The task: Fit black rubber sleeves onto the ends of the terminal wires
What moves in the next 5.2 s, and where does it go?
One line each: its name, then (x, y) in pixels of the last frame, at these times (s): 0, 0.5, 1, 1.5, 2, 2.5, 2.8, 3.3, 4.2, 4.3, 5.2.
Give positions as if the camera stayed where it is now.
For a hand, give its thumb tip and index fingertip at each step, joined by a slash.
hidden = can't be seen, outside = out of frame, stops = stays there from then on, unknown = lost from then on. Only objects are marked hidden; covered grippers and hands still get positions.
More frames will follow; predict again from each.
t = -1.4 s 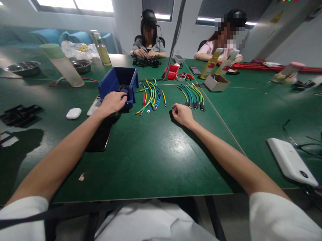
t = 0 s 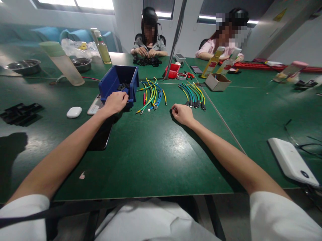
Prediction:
yellow-green terminal wire: (165, 97) (165, 97) (165, 97) (165, 97) (165, 97) (165, 97) (165, 97) (165, 97) (166, 96) (167, 96) (177, 105)
black rubber sleeve: hidden (124, 94) (124, 93) (127, 86) (156, 111) (161, 123) (164, 131) (168, 143) (167, 142) (167, 142) (160, 131)
left hand: (128, 96)/(126, 101) (126, 94)/(127, 94) (122, 95)/(127, 94) (126, 88)/(131, 84) (153, 113)/(161, 110) (170, 144)/(176, 141) (167, 145)/(174, 145) (166, 143)/(172, 143) (166, 142)/(169, 143) (167, 142)/(169, 143) (158, 131)/(162, 132)
right hand: (174, 111)/(172, 110) (174, 111)/(172, 110) (174, 111)/(172, 110) (174, 111)/(172, 110) (174, 111)/(172, 110) (174, 111)/(172, 110) (173, 110)/(172, 109) (169, 101)/(170, 103) (165, 103)/(167, 103) (165, 102)/(167, 103) (172, 112)/(176, 111)

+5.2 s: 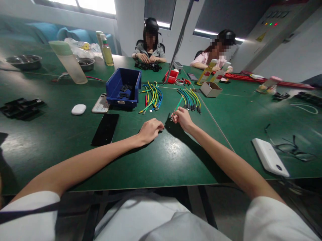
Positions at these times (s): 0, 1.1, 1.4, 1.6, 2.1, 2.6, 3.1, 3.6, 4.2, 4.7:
yellow-green terminal wire: (178, 107) (181, 114) (181, 115) (181, 114) (181, 115) (181, 114) (181, 115) stops
black rubber sleeve: (162, 129) (160, 124) stops
left hand: (160, 129)/(164, 131) (162, 125)/(162, 124) stops
right hand: (173, 113)/(176, 112) (172, 117)/(176, 116) (172, 118)/(176, 116) (172, 118)/(176, 117) (171, 118)/(175, 117) (171, 118)/(175, 117) (171, 118)/(175, 117) (171, 118)/(175, 117) stops

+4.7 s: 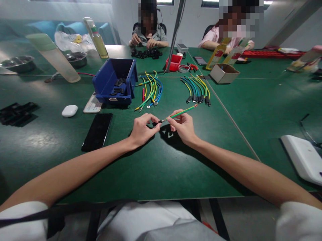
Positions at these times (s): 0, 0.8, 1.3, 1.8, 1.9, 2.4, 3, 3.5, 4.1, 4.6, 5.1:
yellow-green terminal wire: (180, 113) (178, 115) (177, 115) (176, 116) (176, 116) (176, 117) (176, 117) (175, 119) (173, 119) (174, 121) (174, 122)
right hand: (167, 119)/(172, 117) (166, 121)/(171, 119) (165, 122)/(169, 121) (165, 122)/(168, 122) (164, 122)/(167, 122) (164, 123)/(166, 123) (163, 124)/(166, 123) (163, 126)/(165, 123) stops

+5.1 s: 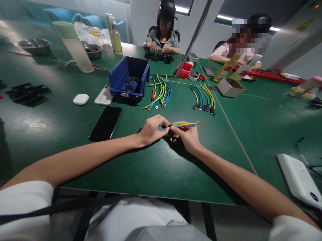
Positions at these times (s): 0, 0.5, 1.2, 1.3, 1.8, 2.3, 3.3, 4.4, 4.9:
yellow-green terminal wire: (183, 125) (184, 122) (185, 121) (185, 121) (187, 122) (186, 124) (180, 112) (176, 113) (175, 112)
black rubber sleeve: (167, 127) (172, 122) (173, 120) (173, 120) (173, 121) (172, 124) (173, 122) (172, 126) (171, 126)
left hand: (168, 128)/(167, 128) (168, 126)/(170, 121) (169, 122)/(168, 120) (169, 122)/(168, 120) (170, 124)/(168, 120) (171, 128)/(172, 127) (175, 126)/(171, 126) (175, 128)/(170, 128) (172, 126)/(171, 129)
right hand: (171, 128)/(172, 126) (176, 123)/(178, 122) (178, 122)/(180, 121) (178, 122)/(180, 121) (178, 122)/(182, 122) (176, 123)/(179, 124) (173, 117)/(170, 114) (171, 123)/(169, 112) (171, 121)/(168, 115)

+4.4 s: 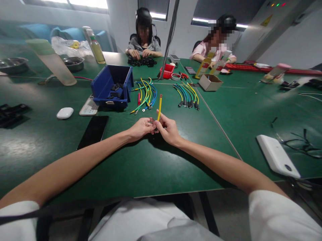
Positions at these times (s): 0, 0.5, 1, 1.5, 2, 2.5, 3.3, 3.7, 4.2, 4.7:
yellow-green terminal wire: (159, 112) (159, 112) (159, 111) (160, 111) (167, 88) (174, 82) (174, 90) stops
left hand: (160, 127)/(157, 128) (157, 125)/(158, 128) (155, 126)/(160, 125) (152, 128)/(160, 126) stops
right hand: (156, 123)/(154, 113) (156, 121)/(154, 116) (156, 121)/(154, 113) (158, 121)/(158, 107) (165, 97)/(165, 86) (173, 89)/(173, 83) (175, 97)/(176, 96) (176, 97)/(177, 97) (178, 98)/(178, 98) (179, 99)/(180, 98)

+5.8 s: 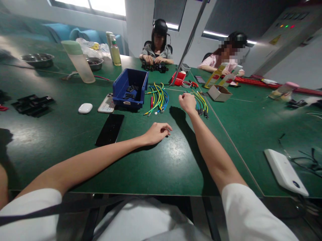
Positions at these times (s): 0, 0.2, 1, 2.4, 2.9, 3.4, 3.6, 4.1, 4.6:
black rubber sleeve: hidden hidden hidden hidden (136, 94) (136, 92) (136, 90) (137, 88) (141, 101)
left hand: (167, 132)/(172, 132) (167, 132)/(172, 135) (138, 92)/(139, 91) (136, 98)/(138, 97) (136, 95)/(137, 97) (138, 93)/(137, 92) (140, 93)/(139, 90) (136, 88)/(137, 87) (147, 103)/(143, 98)
right hand: (181, 96)/(181, 99) (176, 92)/(175, 100) (168, 102)/(167, 106) (166, 101)/(169, 104) (168, 102)/(169, 103) (169, 103)/(170, 101) (170, 103)/(172, 100) (171, 102)/(170, 106) (169, 99)/(171, 102)

